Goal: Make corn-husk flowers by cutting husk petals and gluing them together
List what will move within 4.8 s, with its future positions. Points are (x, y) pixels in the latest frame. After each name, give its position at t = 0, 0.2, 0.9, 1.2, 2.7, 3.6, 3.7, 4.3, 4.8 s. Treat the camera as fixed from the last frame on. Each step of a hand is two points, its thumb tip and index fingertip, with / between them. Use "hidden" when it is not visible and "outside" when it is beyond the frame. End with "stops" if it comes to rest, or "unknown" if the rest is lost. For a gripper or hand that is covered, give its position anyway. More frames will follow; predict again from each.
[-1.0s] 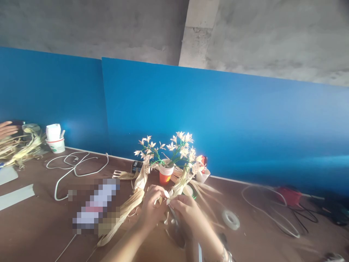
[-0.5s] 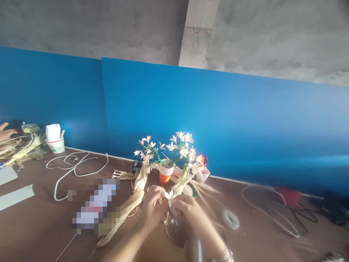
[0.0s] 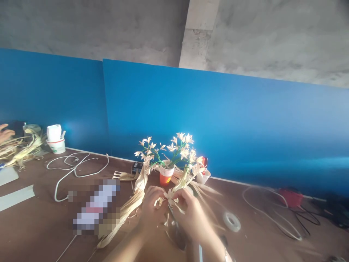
small corn-husk flower: (168, 196) (168, 197) (166, 193) (166, 194) (161, 188) (162, 189) (160, 187) (162, 188) (168, 201)
dark-handled scissors: (173, 222) (172, 226) (174, 221) (173, 220) (174, 209) (176, 211) (177, 214) (168, 238) (168, 238)
left hand: (166, 198)/(168, 201) (166, 199)/(168, 204) (164, 196)/(165, 199) (165, 197)/(166, 202) (163, 192)/(159, 195) (164, 193)/(162, 195) (163, 191)/(162, 192) (162, 193)/(161, 195) (169, 205)/(171, 200)
right hand: (174, 204)/(174, 203) (175, 203)/(171, 205) (173, 199)/(175, 205) (168, 199)/(172, 207) (184, 219)/(175, 211) (185, 222)/(177, 220) (186, 227)/(180, 223) (174, 231)/(174, 229) (171, 197)/(177, 210)

